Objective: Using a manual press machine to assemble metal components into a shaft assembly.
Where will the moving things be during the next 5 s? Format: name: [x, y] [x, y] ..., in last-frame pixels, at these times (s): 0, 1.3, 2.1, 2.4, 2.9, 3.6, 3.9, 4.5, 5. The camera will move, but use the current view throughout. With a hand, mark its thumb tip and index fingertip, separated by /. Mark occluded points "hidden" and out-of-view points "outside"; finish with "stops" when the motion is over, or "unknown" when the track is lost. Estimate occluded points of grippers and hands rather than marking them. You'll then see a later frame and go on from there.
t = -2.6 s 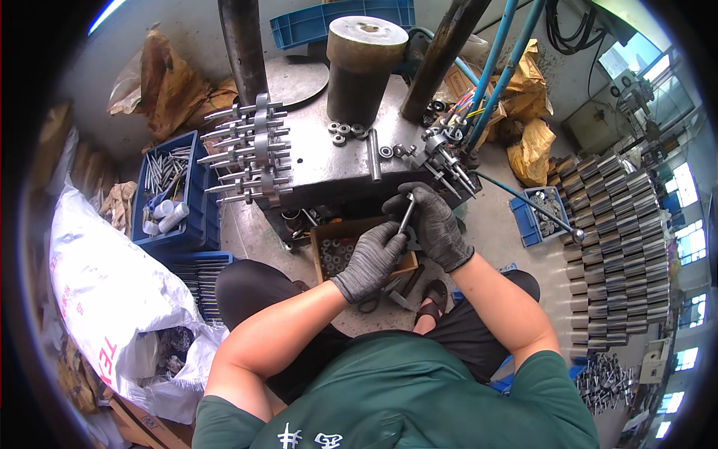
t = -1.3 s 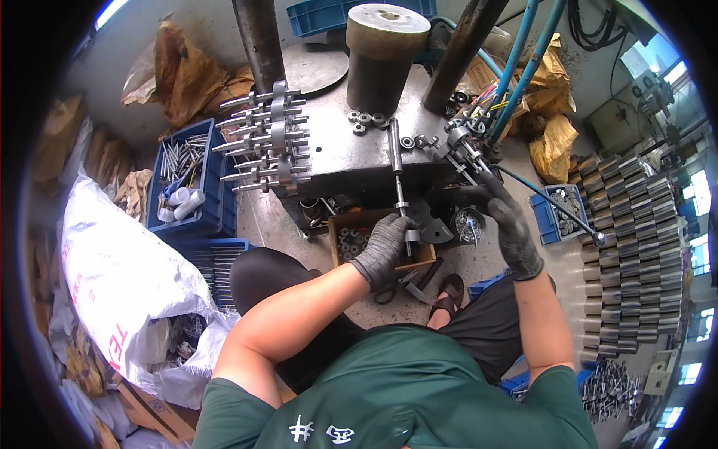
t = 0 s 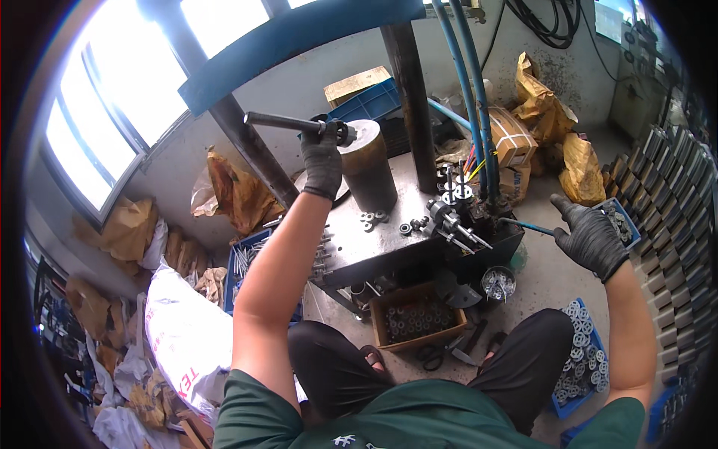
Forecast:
steel shaft with rotor and bearing: [331, 131] [347, 120] [351, 117] [352, 117] [349, 118] [347, 122] stops
steel sleeve tube: [280, 121] [333, 84] [340, 85] [342, 89] [342, 94] [325, 74] [319, 75] [320, 71] [320, 78]
blue press lever with ball knob: [536, 228] [523, 255] [527, 251] [528, 248] [524, 250] [532, 248] [531, 247] [534, 236] [524, 188]
left hand: [336, 124]/[329, 120] [363, 127]/[347, 107] [367, 126]/[348, 106] [369, 125]/[349, 106] [365, 125]/[347, 107] [336, 108]/[344, 107] [333, 107]/[342, 109] [334, 103]/[341, 108] [342, 106]/[345, 107]
right hand: [562, 231]/[561, 198] [546, 310]/[544, 300] [553, 299]/[548, 286] [556, 297]/[550, 283] [551, 298]/[548, 286] [551, 292]/[547, 280] [552, 293]/[548, 283] [561, 242]/[558, 226] [516, 120]/[526, 115]

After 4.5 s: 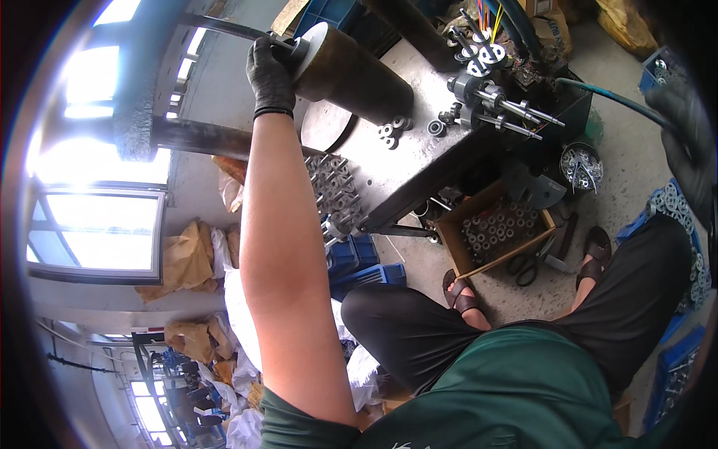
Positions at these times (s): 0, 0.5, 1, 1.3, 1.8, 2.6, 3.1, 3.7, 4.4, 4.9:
steel shaft with rotor and bearing: [289, 48] [287, 52] [383, 147] [452, 198] [465, 201] [454, 220] [401, 232] [316, 232] stops
steel sleeve tube: [224, 28] [231, 33] [301, 104] [414, 135] [422, 135] stops
blue press lever with ball knob: [619, 99] [561, 16] [559, 19] [616, 98] stops
left hand: [260, 43]/[273, 41] [270, 39]/[277, 37] [362, 129]/[379, 111] [437, 160]/[454, 168] [455, 175]/[470, 175] [472, 231]/[464, 196] [426, 226]/[410, 219] [321, 227]/[322, 224] [402, 197]/[404, 191] [352, 215]/[344, 201]
right hand: [659, 107]/[645, 78] outside unknown

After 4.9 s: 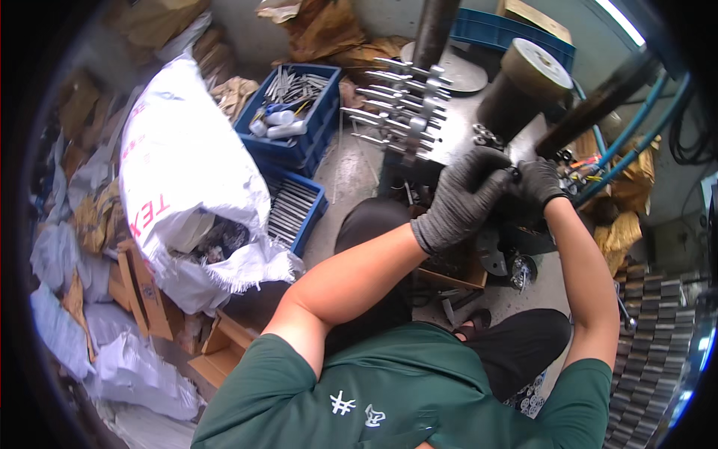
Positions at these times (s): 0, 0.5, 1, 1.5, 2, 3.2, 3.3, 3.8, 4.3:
plain steel shaft: hidden hidden hidden hidden hidden [497, 238] [517, 255] [519, 286] [520, 271]
small steel bearing: hidden hidden hidden hidden hidden hidden [555, 252] [558, 267] [550, 259]
left hand: [502, 175]/[504, 161] [310, 202]/[308, 200] [312, 204]/[308, 200] [293, 218]/[290, 218] [369, 202]/[366, 199] [484, 196]/[485, 195] [509, 221]/[508, 223] [506, 296]/[509, 296] [499, 284]/[500, 279]
right hand: [520, 181]/[524, 175] [532, 239]/[528, 224] [496, 287]/[492, 282] [495, 286]/[490, 276] [495, 289]/[493, 280] [532, 241]/[526, 238] [547, 247]/[543, 243] [552, 266]/[553, 257] [550, 259]/[548, 247]

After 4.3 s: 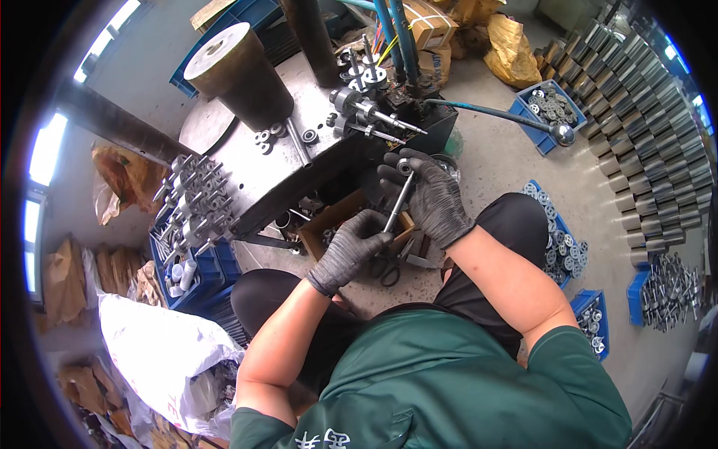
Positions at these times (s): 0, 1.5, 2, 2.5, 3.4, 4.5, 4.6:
plain steel shaft: [399, 202] [391, 201] [387, 204] [372, 188] [547, 228] [562, 219] [564, 222]
small steel bearing: [404, 167] [396, 175] [392, 179] [373, 176] hidden hidden hidden
left hand: [389, 235]/[391, 227] [388, 232]/[389, 227] [385, 232]/[386, 224] [367, 222]/[364, 208] [368, 252]/[370, 241] [360, 261]/[359, 249] [361, 262]/[360, 250]
right hand: [412, 162]/[401, 152] [398, 168]/[389, 169] [398, 172]/[384, 169] [377, 185]/[367, 179] [549, 233]/[549, 226] [538, 226]/[546, 221] [540, 227]/[549, 221]

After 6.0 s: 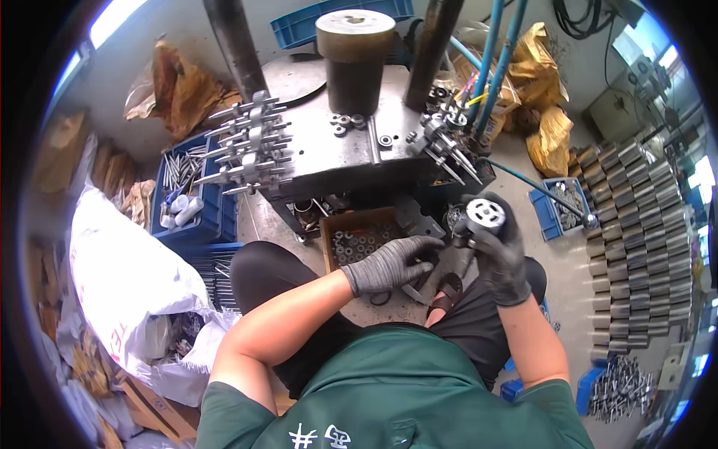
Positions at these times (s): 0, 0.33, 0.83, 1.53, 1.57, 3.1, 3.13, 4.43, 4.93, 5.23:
steel sleeve tube: [374, 139] [374, 139] [374, 139] [368, 141] [367, 141] outside outside outside outside outside
blue press lever with ball knob: [538, 189] [538, 189] [538, 189] [538, 189] [538, 189] [513, 131] [514, 132] [514, 181] [511, 200] [511, 197]
plain steel shaft: [469, 253] [408, 193] [394, 192] [391, 179] [390, 180] outside outside outside stops
round slotted metal rotor: [485, 214] [388, 153] [356, 20] [344, 15] [341, 16] [359, 12] stops
small steel bearing: hidden [407, 182] [395, 195] [389, 172] [387, 173] outside outside outside outside outside
left hand: [425, 272]/[433, 251] [415, 216]/[419, 200] [411, 225]/[412, 217] [403, 198]/[403, 195] [401, 198]/[402, 194] outside outside outside stops
right hand: [476, 231]/[485, 192] [398, 160]/[405, 139] [373, 26]/[390, 6] [360, 17]/[367, 1] [360, 19]/[367, 2] [533, 61]/[546, 64] [533, 63]/[545, 66] [542, 226]/[539, 203] [531, 254]/[537, 254] [531, 250]/[539, 252]

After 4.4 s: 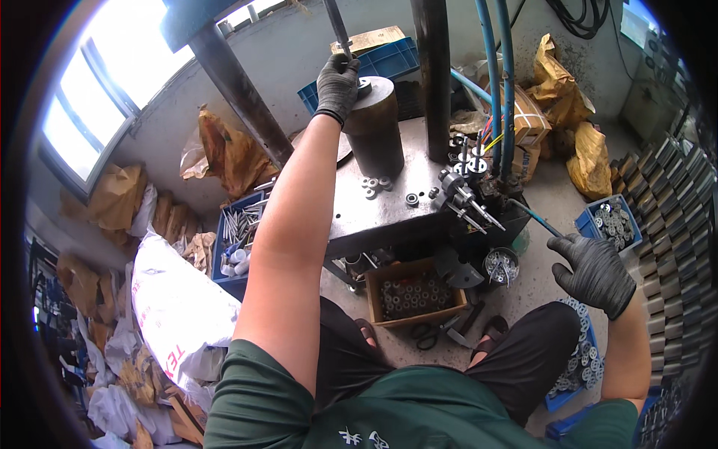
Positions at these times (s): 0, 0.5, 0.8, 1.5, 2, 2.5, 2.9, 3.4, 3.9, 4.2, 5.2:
steel sleeve tube: [335, 21] [339, 20] [341, 20] [346, 32] [349, 37] [351, 42] [350, 43] [352, 45] [352, 47] [353, 47] [345, 40]
blue press lever with ball knob: [542, 222] [539, 241] [539, 238] [539, 240] [553, 175] [540, 236] [539, 234] [543, 245] [537, 230] [542, 235] [545, 163]
plain steel shaft: [351, 64] [353, 62] [355, 62] [355, 66] [357, 67] [357, 69] [358, 70] [358, 77] stops
right hand: [561, 269]/[559, 245] [555, 299]/[561, 298] [554, 294]/[563, 295] [556, 292]/[564, 293] [577, 111]/[575, 86] [560, 291]/[557, 276] [562, 287]/[563, 278] [558, 305]/[559, 301] [564, 285]/[560, 266] [565, 287]/[560, 275] [548, 79]/[554, 70]

